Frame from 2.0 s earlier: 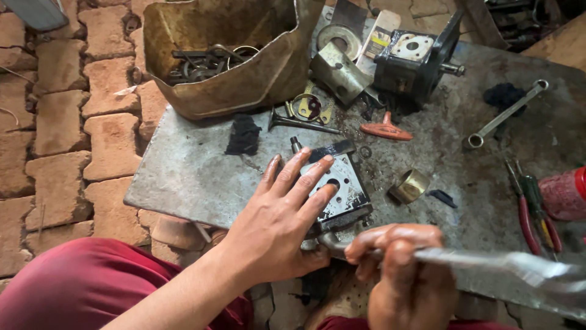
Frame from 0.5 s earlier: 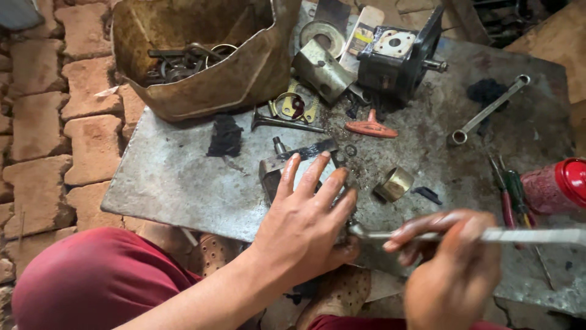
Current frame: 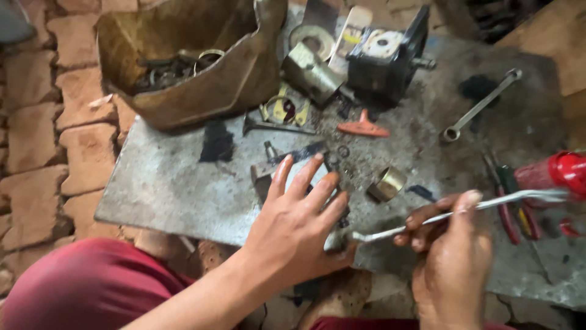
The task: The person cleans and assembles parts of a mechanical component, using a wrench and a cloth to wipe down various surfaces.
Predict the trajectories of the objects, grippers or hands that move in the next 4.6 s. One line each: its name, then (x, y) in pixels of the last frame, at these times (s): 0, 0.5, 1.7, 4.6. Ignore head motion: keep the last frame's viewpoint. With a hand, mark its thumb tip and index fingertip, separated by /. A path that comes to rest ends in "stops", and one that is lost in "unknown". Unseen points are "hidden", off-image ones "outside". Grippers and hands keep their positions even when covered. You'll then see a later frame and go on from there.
long offset ring wrench: (453, 215) (427, 216) (358, 299) hidden
black gear pump with silver port face: (300, 191) (296, 198) (303, 192) (293, 180)
left hand: (349, 252)/(343, 198) (350, 250)/(343, 200) (345, 252)/(343, 199) (336, 199)/(335, 190)
right hand: (468, 198)/(436, 208) (464, 188)/(431, 199) (357, 291)/(371, 260) (460, 223)/(437, 234)

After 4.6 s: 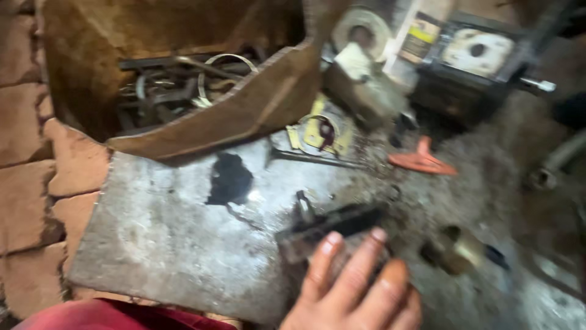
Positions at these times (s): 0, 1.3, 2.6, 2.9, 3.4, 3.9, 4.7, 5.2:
long offset ring wrench: hidden outside (508, 316) outside outside outside outside outside
black gear pump with silver port face: (339, 257) (364, 299) (365, 302) (366, 298) (370, 297) (367, 293) (365, 295) (371, 297)
left hand: (403, 300)/(403, 287) outside/(425, 327) outside/(431, 327) outside/(431, 321) outside/(436, 326) outside/(430, 325) outside/(429, 317) outside/(429, 320)
right hand: (542, 289)/(505, 294) outside/(510, 321) (540, 303)/(495, 306) outside outside outside outside outside

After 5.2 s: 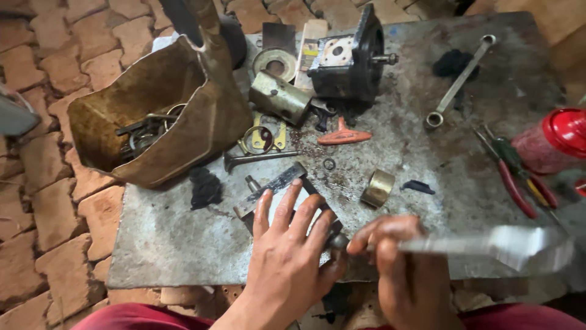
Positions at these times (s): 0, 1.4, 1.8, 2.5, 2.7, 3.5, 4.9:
long offset ring wrench: (426, 245) (407, 207) (421, 258) (437, 209) (424, 198) (431, 207) (456, 216)
black gear pump with silver port face: (288, 211) (290, 211) (289, 211) (290, 209) (292, 210) (288, 213) (287, 224)
left hand: (338, 257)/(328, 213) (344, 257)/(331, 211) (343, 259)/(329, 216) (340, 252)/(331, 212) (340, 249)/(330, 212) (338, 255)/(328, 218) (302, 269)/(242, 201)
right hand: (387, 242)/(378, 243) (423, 183)/(399, 199) (386, 233)/(373, 234) (425, 208)/(401, 220) (430, 186)/(404, 203) (425, 200)/(397, 216) (461, 204)/(424, 222)

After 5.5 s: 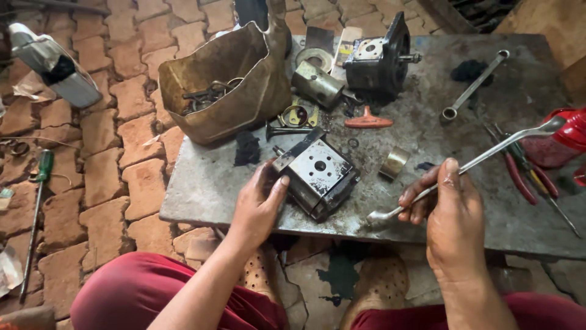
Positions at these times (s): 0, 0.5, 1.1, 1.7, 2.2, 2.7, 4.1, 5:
long offset ring wrench: (456, 171) (375, 205) (379, 217) (496, 208) (453, 194) (431, 188) (432, 186) (415, 195)
black gear pump with silver port face: (316, 174) (313, 182) (334, 187) (359, 169) (344, 167) (338, 168) (339, 166) (345, 165)
left hand: (284, 178)/(276, 160) (283, 178)/(274, 164) (332, 158)/(312, 155) (369, 137)/(345, 122) (351, 231)/(325, 133) (344, 221)/(321, 139) (348, 219)/(322, 140) (349, 219)/(328, 142)
right hand: (453, 163)/(426, 183) (360, 197)/(362, 208) (370, 218)/(367, 223) (478, 207)/(465, 203) (407, 193)/(398, 197) (402, 185)/(392, 190) (415, 178)/(401, 191) (383, 189)/(379, 195)

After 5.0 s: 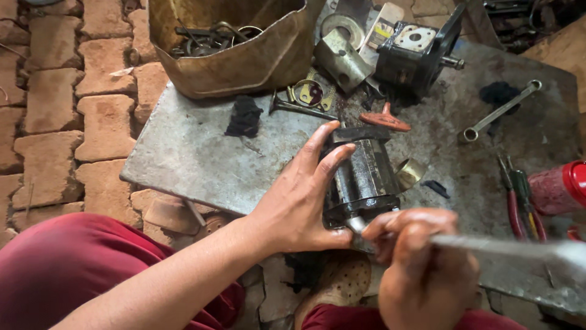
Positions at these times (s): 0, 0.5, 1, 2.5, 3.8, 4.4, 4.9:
long offset ring wrench: (453, 241) (467, 219) (472, 226) (438, 222) (397, 245) (440, 240) (431, 264)
left hand: (349, 236)/(347, 145) (351, 231)/(344, 143) (353, 239)/(350, 143) (346, 245)/(344, 148) (333, 241)/(345, 152) (347, 228)/(344, 141) (356, 221)/(350, 153)
right hand: (418, 226)/(401, 225) (484, 209)/(442, 217) (497, 219)/(448, 221) (422, 212)/(396, 220) (367, 223)/(358, 235) (414, 224)/(389, 231) (429, 250)/(407, 244)

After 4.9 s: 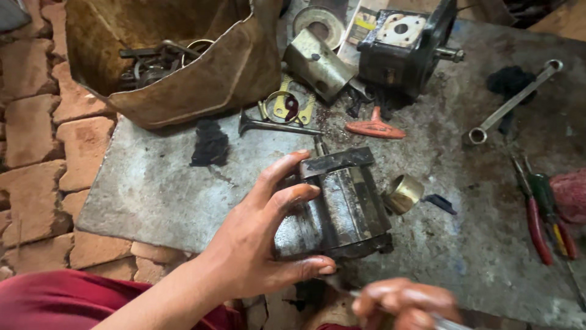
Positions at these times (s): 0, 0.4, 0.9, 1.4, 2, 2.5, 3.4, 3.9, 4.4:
long offset ring wrench: (426, 318) (463, 264) (463, 308) outside (446, 267) outside (435, 263) outside (468, 287)
black gear pump with silver port face: (337, 204) (336, 205) (332, 213) (335, 212) (333, 213) (328, 215) (332, 214) stops
left hand: (329, 269)/(316, 187) (330, 292)/(312, 174) (322, 285)/(308, 176) (294, 244)/(317, 184) (323, 282)/(317, 182) (324, 281)/(316, 185) (320, 284)/(318, 186) (295, 254)/(317, 185) (321, 281)/(318, 184)
right hand: (423, 300)/(398, 287) (492, 261)/(442, 262) (461, 295)/(425, 286) outside (472, 259)/(428, 259) outside/(199, 323) (471, 253)/(433, 246) (257, 326)/(278, 308) (492, 253)/(446, 288)

